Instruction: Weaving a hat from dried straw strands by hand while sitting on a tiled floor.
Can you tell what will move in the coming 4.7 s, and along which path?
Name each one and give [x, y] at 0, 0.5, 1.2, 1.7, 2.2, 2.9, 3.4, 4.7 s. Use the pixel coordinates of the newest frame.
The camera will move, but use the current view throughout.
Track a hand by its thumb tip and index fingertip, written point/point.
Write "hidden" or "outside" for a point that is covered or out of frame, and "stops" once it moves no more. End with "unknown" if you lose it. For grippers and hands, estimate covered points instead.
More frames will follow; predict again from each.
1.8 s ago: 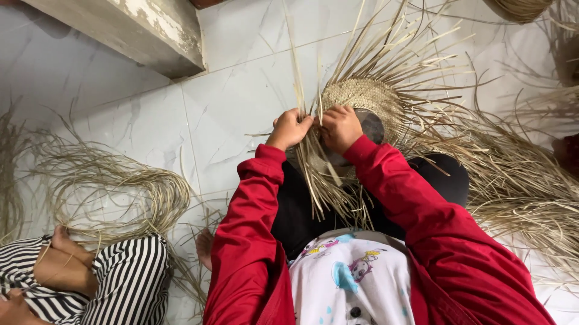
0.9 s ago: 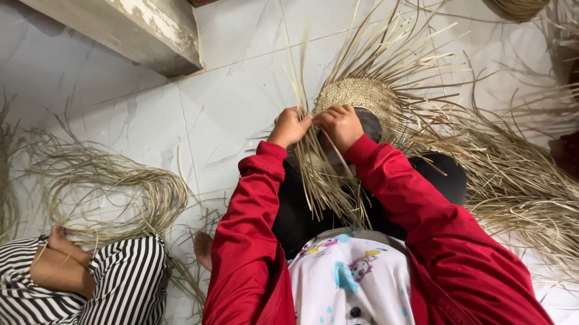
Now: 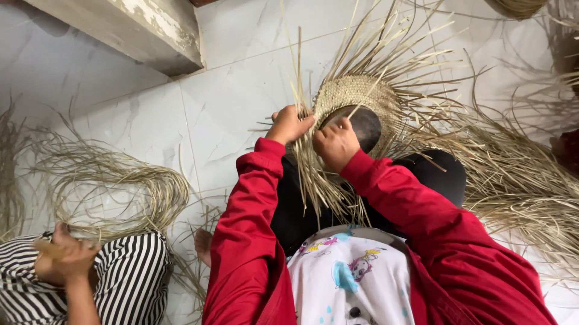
left hand: [315, 116]/[308, 120] [310, 118]/[303, 120] [291, 135]/[289, 143] [289, 127]/[289, 123] [291, 126]/[291, 126] [292, 125]/[284, 125] [295, 121]/[289, 121] [299, 122]/[293, 127]
right hand: [316, 142]/[320, 143] [339, 207]/[340, 208] [301, 134]/[301, 129] [309, 117]/[314, 119] [299, 131]/[299, 128] [301, 128]/[299, 126] [295, 120]/[297, 117] [301, 150]/[304, 151]

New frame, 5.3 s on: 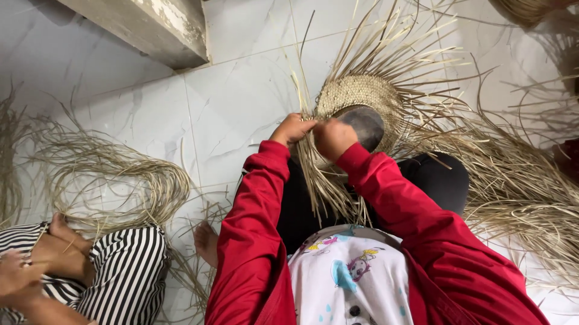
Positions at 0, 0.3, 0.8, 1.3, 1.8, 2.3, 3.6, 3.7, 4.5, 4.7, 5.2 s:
left hand: [315, 126]/[310, 128] [315, 122]/[310, 118] [304, 123]/[293, 120] [296, 124]/[295, 124] [296, 122]/[296, 124] [294, 120]/[295, 122] [300, 121]/[301, 121] [301, 120]/[302, 121] [306, 120]/[306, 123] [308, 122]/[303, 124] [304, 119]/[302, 121]
right hand: [319, 137]/[319, 138] [317, 118]/[317, 115] [275, 168]/[276, 169] [298, 119]/[299, 115] [302, 123]/[303, 124] [299, 121]/[296, 118] [304, 115]/[307, 110] [306, 116]/[307, 109] [310, 120]/[312, 117] [309, 116]/[316, 114] [315, 127]/[313, 125]

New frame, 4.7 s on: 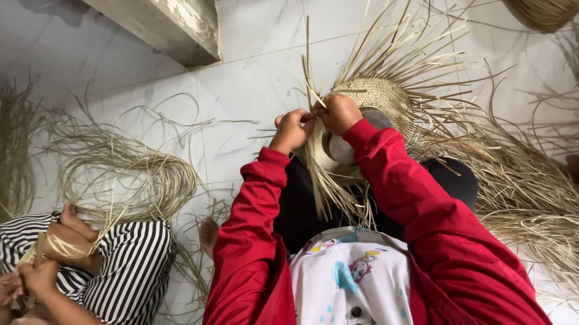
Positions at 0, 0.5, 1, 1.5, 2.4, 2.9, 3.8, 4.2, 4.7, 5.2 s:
right hand: [316, 116]/[323, 115] [323, 127]/[320, 126] [312, 109]/[318, 109] [313, 123]/[317, 124] [324, 128]/[327, 129] [324, 112]/[325, 109] [325, 128]/[333, 123] [325, 113]/[333, 112] [328, 116]/[327, 114] [325, 114]/[325, 110]

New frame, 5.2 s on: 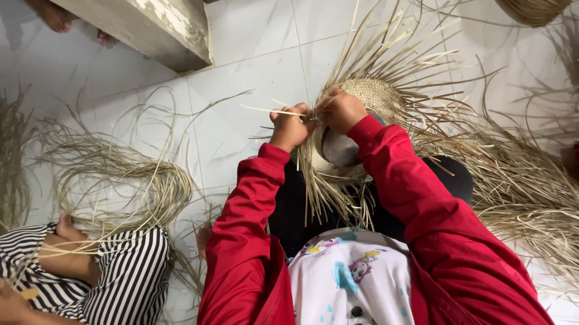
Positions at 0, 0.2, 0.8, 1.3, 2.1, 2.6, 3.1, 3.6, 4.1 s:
left hand: [319, 123]/[311, 116] [318, 122]/[312, 114] [317, 121]/[305, 118] [301, 121]/[297, 123] [301, 119]/[302, 120] [303, 117]/[304, 117] [305, 114]/[303, 113] [307, 113]/[306, 111] [310, 116]/[309, 116]
right hand: [323, 113]/[323, 108] [320, 111]/[322, 112] [293, 153]/[296, 153] [302, 127]/[299, 131] [308, 124]/[310, 123] [311, 104]/[307, 105] [310, 113]/[311, 113] [311, 109]/[315, 108] [312, 105]/[317, 104]

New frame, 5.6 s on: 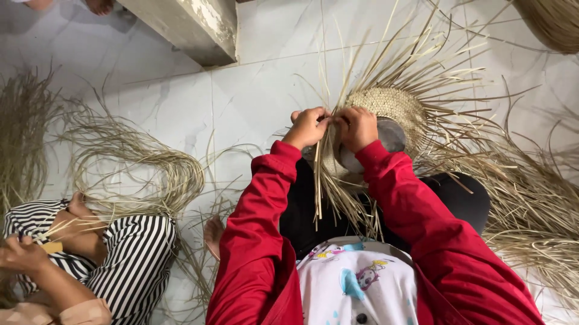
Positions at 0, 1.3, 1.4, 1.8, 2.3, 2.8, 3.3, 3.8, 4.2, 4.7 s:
left hand: [330, 120]/[330, 120] [336, 122]/[331, 127] [336, 122]/[332, 128] [339, 122]/[330, 120] [317, 119]/[316, 121] [319, 121]/[319, 118] [320, 115]/[319, 119] [322, 118]/[313, 116] [325, 118]/[324, 114] [327, 117]/[327, 118]
right hand: [337, 121]/[339, 119] [337, 136]/[340, 136] [337, 139]/[336, 142] [341, 119]/[340, 121] [306, 144]/[301, 144] [323, 114]/[325, 113] [326, 120]/[325, 115] [328, 115]/[332, 118] [331, 109]/[332, 108] [328, 126]/[332, 123]

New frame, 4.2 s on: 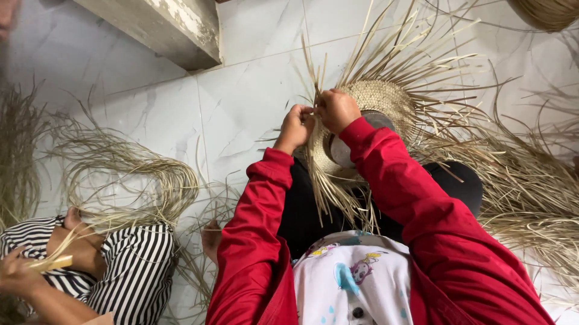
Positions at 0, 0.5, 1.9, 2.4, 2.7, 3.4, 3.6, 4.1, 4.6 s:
right hand: [319, 109]/[321, 108] [317, 126]/[321, 123] [326, 116]/[332, 116] [329, 116]/[327, 114] [326, 127]/[325, 126] [320, 113]/[322, 110] [314, 115]/[317, 114] [320, 125]/[319, 118] [315, 119]/[318, 118]

